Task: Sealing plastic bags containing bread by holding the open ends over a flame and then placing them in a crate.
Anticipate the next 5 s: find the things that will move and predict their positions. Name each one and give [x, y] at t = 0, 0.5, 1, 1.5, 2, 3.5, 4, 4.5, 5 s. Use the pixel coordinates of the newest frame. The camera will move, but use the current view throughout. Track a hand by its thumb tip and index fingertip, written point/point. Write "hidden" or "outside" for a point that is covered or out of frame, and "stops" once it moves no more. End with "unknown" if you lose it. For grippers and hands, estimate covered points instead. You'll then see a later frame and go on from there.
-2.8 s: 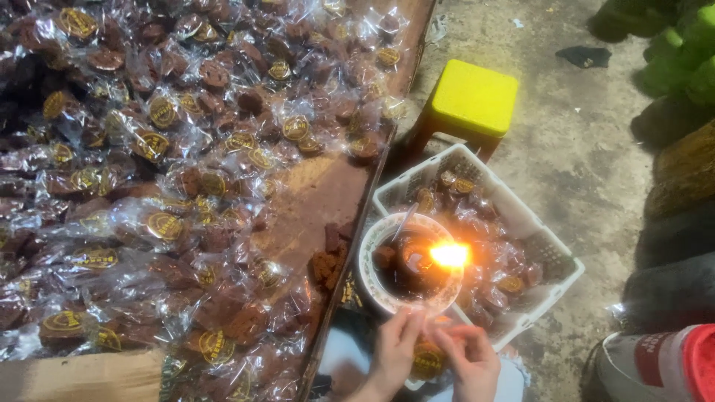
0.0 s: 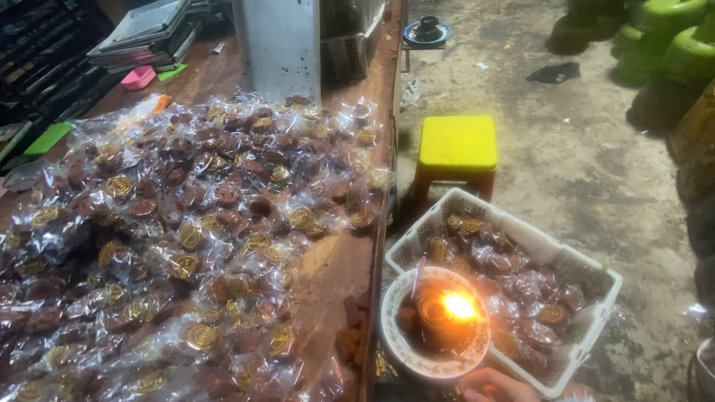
bread in clear plastic bag: hidden hidden [477, 401] [439, 397] [438, 363] hidden hidden hidden hidden
bread in clear plastic bag: hidden hidden hidden hidden hidden [298, 395] [479, 380] [471, 387] [455, 393]
right hand: [467, 397]/[462, 390] outside [479, 389]/[488, 344] [432, 398]/[433, 371] [442, 341]/[436, 345] [459, 401]/[452, 397] [497, 391]/[485, 366] [488, 371]/[495, 359] [464, 380]/[456, 379]

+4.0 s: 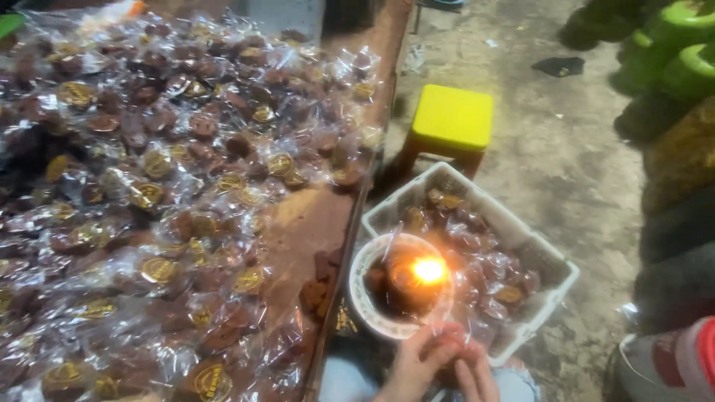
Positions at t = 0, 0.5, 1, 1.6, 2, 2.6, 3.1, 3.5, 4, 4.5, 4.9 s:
bread in clear plastic bag: [449, 355] [441, 361] [424, 365] [453, 321] [490, 344] hidden hidden hidden hidden hidden hidden
bread in clear plastic bag: hidden hidden hidden hidden [252, 341] [272, 321] [463, 365] [457, 371] [462, 353] [441, 355] [464, 317]
left hand: [453, 348]/[461, 332] [432, 324]/[433, 345] [423, 317]/[423, 311] [441, 342]/[440, 318] [464, 385]/[471, 369] [289, 319]/[266, 307] [476, 378]/[480, 364] [472, 360]/[470, 353] [468, 338]/[467, 320] [435, 317]/[438, 340] [454, 324]/[449, 304]
right hand: [460, 366]/[452, 342] [458, 347]/[466, 337] [433, 353]/[425, 351] [471, 315]/[470, 313] [507, 327]/[485, 321] [487, 325]/[478, 323] [465, 349]/[465, 348] [497, 359]/[488, 341] [483, 340]/[487, 307] [439, 357]/[434, 344] [473, 298]/[462, 296]

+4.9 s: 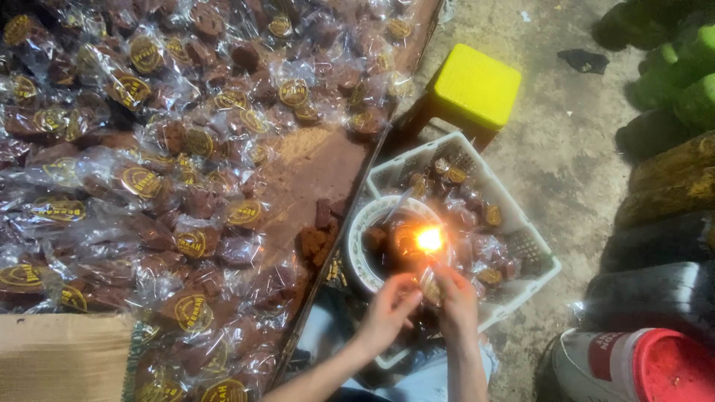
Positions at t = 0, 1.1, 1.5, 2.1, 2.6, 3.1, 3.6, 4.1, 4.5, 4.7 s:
bread in clear plastic bag: [242, 212] [224, 211] [413, 332] [406, 340] [394, 328] [409, 280] [413, 316] hidden hidden hidden
bread in clear plastic bag: [271, 285] [271, 285] [271, 285] [271, 285] [271, 285] [271, 285] [271, 285] [256, 278] [248, 274] [367, 294]
left hand: [417, 292]/[415, 271] [239, 230]/[227, 198] [402, 345]/[410, 296] [406, 320]/[401, 318] [389, 291]/[389, 310] [399, 296]/[390, 268] [405, 305]/[414, 307] [289, 300]/[281, 266] [252, 292]/[250, 258] [343, 281]/[347, 245]
right hand: [439, 270]/[429, 266] [430, 310]/[419, 317] [424, 330]/[392, 314] [421, 327]/[415, 325] [383, 323]/[381, 311] [425, 265]/[414, 264] [424, 309]/[415, 310] [474, 320]/[468, 305] [402, 335]/[390, 327] [412, 325]/[406, 306]

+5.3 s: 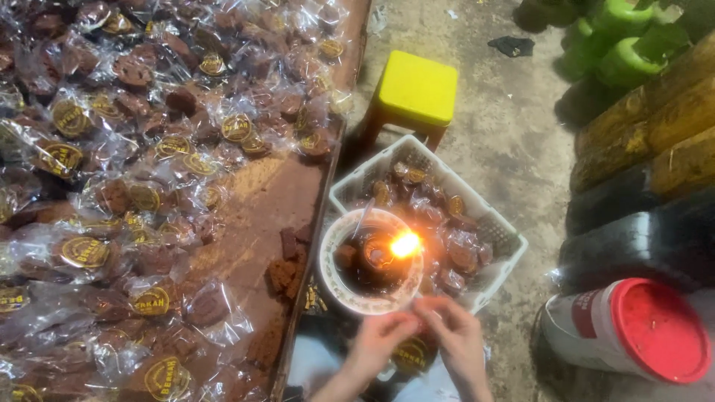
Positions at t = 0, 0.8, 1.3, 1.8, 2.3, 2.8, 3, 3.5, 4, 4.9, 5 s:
bread in clear plastic bag: [411, 348] [383, 329] [391, 301] [434, 294] hidden hidden hidden hidden hidden hidden hidden
bread in clear plastic bag: [210, 305] [210, 305] [210, 305] [210, 305] [195, 320] [392, 324] [389, 333] [394, 289] [400, 309] hidden hidden
left hand: [414, 328]/[422, 324] [383, 295]/[378, 276] [394, 318]/[383, 289] [367, 317]/[366, 290] [236, 331]/[228, 302] [394, 301]/[400, 298] [379, 296]/[387, 307] [395, 299]/[385, 273] [385, 313]/[399, 303] [189, 297]/[139, 272] [195, 293]/[150, 271]
right hand: [422, 312]/[418, 299] [385, 310]/[376, 306] [400, 285]/[395, 281] [443, 279]/[447, 267] [408, 319]/[408, 304] [410, 325]/[406, 306] [404, 319]/[414, 312] [405, 274]/[396, 273] [405, 292]/[412, 283] [437, 309]/[436, 301] [422, 320]/[421, 311]

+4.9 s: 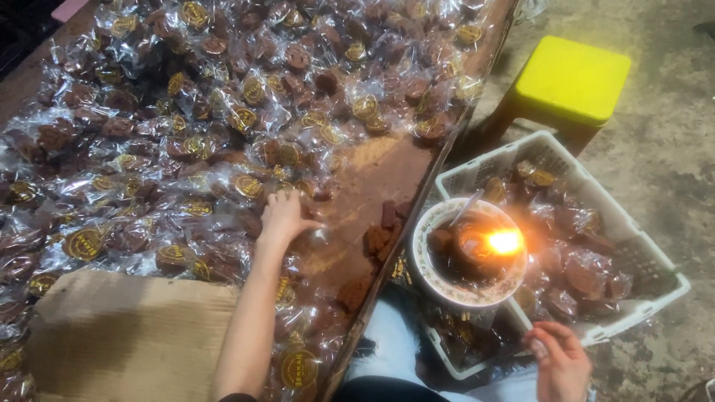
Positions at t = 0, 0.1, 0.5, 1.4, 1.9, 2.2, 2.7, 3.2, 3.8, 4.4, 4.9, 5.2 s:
bread in clear plastic bag: [295, 210] [294, 208] [446, 285] [503, 321] [499, 343] [473, 327] [481, 317] [500, 299] hidden hidden hidden hidden
bread in clear plastic bag: hidden hidden hidden [352, 199] [352, 199] [352, 199] [352, 199] [352, 199] [336, 215] [454, 293] [472, 300] [465, 302]
left hand: [319, 228]/[294, 198] [324, 225]/[300, 199] [427, 242]/[437, 261] [493, 318]/[493, 294] [491, 353]/[518, 309] [469, 293]/[482, 294] [480, 292]/[475, 271] [492, 309]/[491, 282] [356, 234]/[359, 200] [443, 259]/[459, 281] [470, 278]/[476, 290] [474, 277]/[468, 267]
right hand: [541, 334]/[544, 325] [519, 338]/[521, 328] [456, 327]/[479, 288] [554, 318]/[559, 295] [518, 335]/[508, 328] [493, 317]/[492, 311] [490, 302]/[481, 301] [512, 293]/[512, 292] [584, 318]/[589, 306] [474, 311]/[479, 288] [477, 303]/[487, 295] [467, 300]/[460, 302]

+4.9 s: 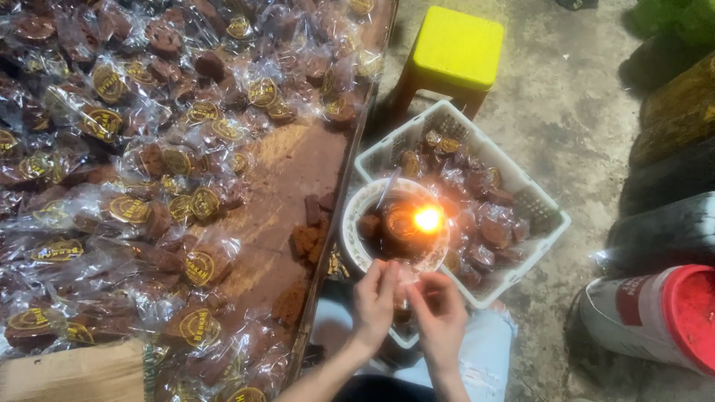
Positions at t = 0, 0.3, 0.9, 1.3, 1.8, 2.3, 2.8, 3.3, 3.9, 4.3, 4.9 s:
bread in clear plastic bag: [404, 299] [398, 302] [416, 272] [422, 292] hidden hidden hidden hidden hidden hidden hidden
bread in clear plastic bag: hidden hidden hidden hidden hidden [336, 304] [406, 296] [395, 309] [418, 263] [407, 292] hidden
bread in clear plastic bag: [201, 267] [201, 267] [201, 267] [201, 267] [201, 267] [201, 267] [201, 267] [201, 267] [201, 267] [201, 267] [150, 260]
left hand: [397, 271]/[404, 280] [400, 269]/[392, 258] [420, 289]/[413, 256] [403, 294]/[420, 286] [249, 276]/[246, 239] [335, 291]/[337, 273] [416, 302]/[412, 274] [383, 276]/[391, 290] [406, 279]/[401, 261] [389, 295]/[406, 285] [192, 243]/[131, 226]
right hand: [408, 292]/[415, 281] [398, 291]/[391, 293] [427, 252]/[418, 255] [426, 269]/[429, 261] [511, 270]/[519, 257] [386, 320]/[382, 287] [438, 297]/[431, 278] [392, 302]/[396, 286] [425, 245]/[418, 240] [415, 285]/[425, 278] [450, 279]/[452, 268]

